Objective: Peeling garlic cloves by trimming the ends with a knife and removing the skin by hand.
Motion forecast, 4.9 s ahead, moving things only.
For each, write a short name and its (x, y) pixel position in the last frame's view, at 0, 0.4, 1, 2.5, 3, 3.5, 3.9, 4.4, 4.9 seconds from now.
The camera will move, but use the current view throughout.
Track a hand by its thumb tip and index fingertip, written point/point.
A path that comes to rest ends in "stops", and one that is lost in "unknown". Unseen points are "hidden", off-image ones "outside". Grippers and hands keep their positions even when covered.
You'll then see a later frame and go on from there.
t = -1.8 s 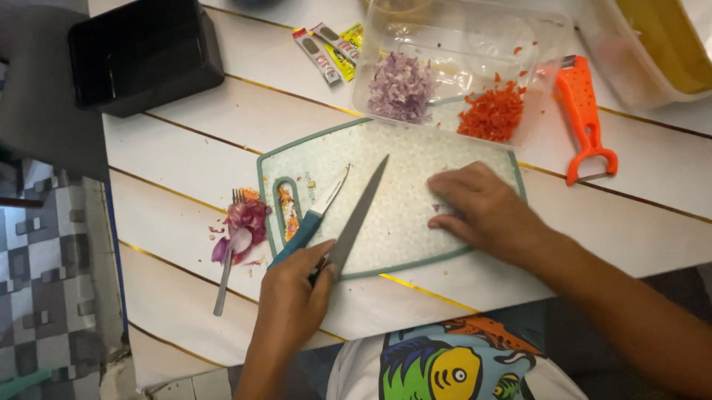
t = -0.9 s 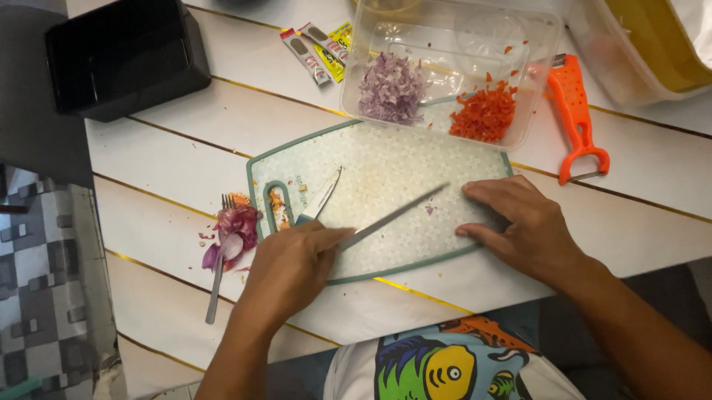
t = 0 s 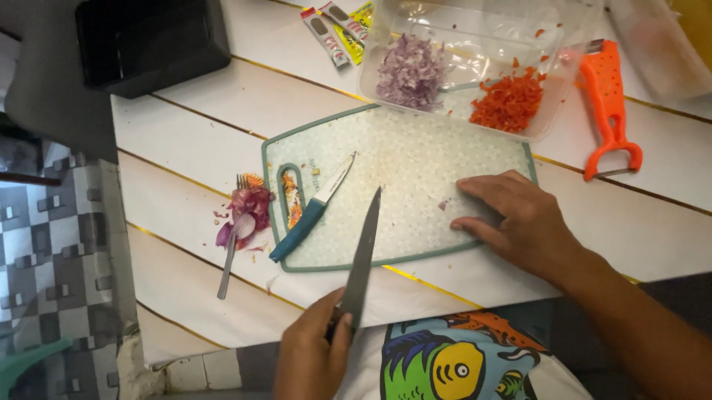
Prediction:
large black-handled knife: (357, 287) (380, 271) (372, 291) (410, 291) (374, 262) (338, 216) (375, 269) (395, 276) (359, 259)
left hand: (345, 318)/(345, 287) (374, 297)/(374, 271) (366, 319)/(364, 291) (396, 310)/(402, 291) (353, 287)/(358, 265) (327, 230)/(328, 206) (358, 287)/(367, 267) (379, 293)/(392, 271) (343, 281)/(352, 249)
right hand: (454, 225)/(459, 185) (451, 226)/(459, 187) (451, 226)/(456, 190) (453, 215)/(451, 207) (443, 177)/(427, 174) (454, 66)/(427, 70) (477, 226)/(479, 190) (465, 219)/(470, 197) (437, 175)/(443, 160)

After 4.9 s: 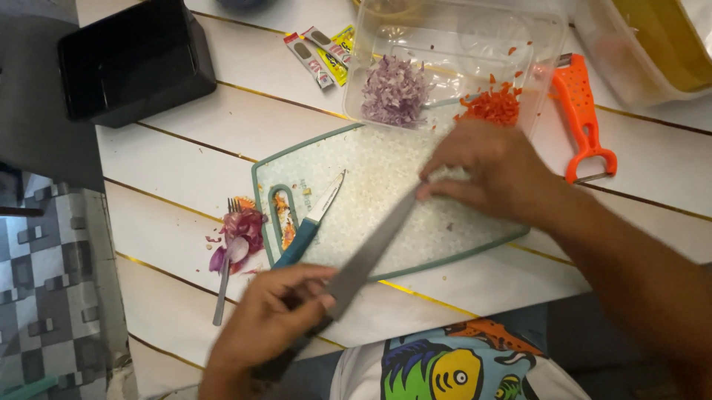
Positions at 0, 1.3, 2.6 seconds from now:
large black-handled knife: (348, 281) (384, 312) (360, 243)
left hand: (333, 304)/(341, 271) (368, 332)/(382, 314) (343, 271)/(363, 244)
right hand: (418, 196)/(423, 181) (452, 237)/(449, 232) (426, 159)/(417, 163)

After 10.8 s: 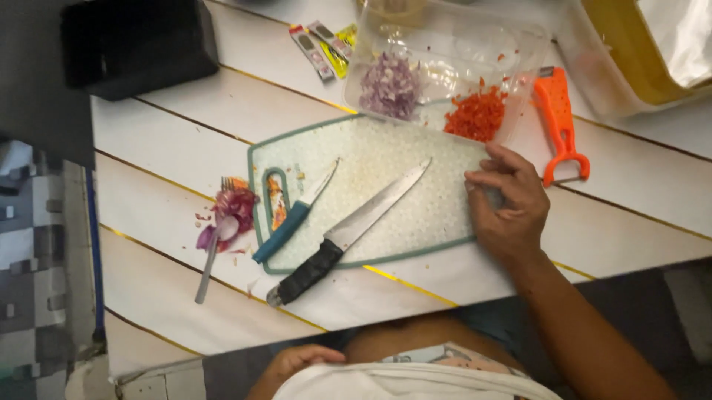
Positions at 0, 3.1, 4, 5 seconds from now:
right hand: (472, 180)/(471, 174) (392, 1)/(382, 15) outside outside

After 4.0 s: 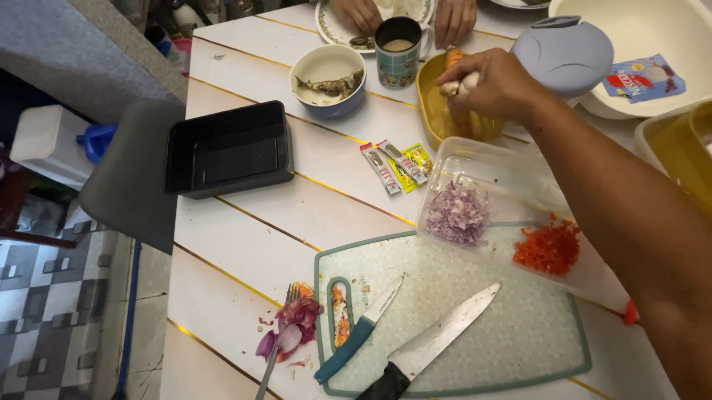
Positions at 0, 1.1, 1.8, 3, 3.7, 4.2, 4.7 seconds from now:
large black-handled knife: (421, 351) (421, 351) (377, 360) (376, 362) (412, 346) stops
garlic cloves: (461, 84) (496, 143) (457, 305) (429, 322) (430, 316) stops
right hand: (451, 105)/(438, 84) (457, 144)/(455, 139) (450, 314)/(449, 295) (425, 324)/(426, 322) (427, 319)/(426, 314) (429, 315)/(427, 312) (423, 316)/(424, 312)

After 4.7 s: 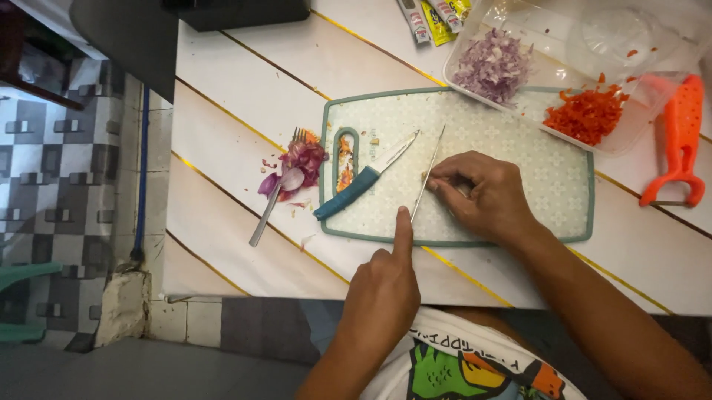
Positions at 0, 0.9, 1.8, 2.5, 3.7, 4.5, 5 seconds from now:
large black-handled knife: (414, 211) (410, 212) (383, 204) (410, 179) stops
garlic cloves: (436, 180) (440, 183) (441, 180) (447, 187) (455, 176) (452, 191) (442, 186)
left hand: (394, 276)/(403, 212) (378, 265)/(403, 211) (387, 243)/(375, 202) (450, 201)/(446, 162) (446, 196)/(437, 163) (451, 197)/(444, 189) (451, 192)/(434, 185)
right hand: (431, 180)/(433, 176) (437, 187)/(434, 178) (437, 183)/(438, 170) (448, 190)/(445, 178) (468, 177)/(468, 152) (455, 186)/(450, 177) (443, 198)/(446, 175)

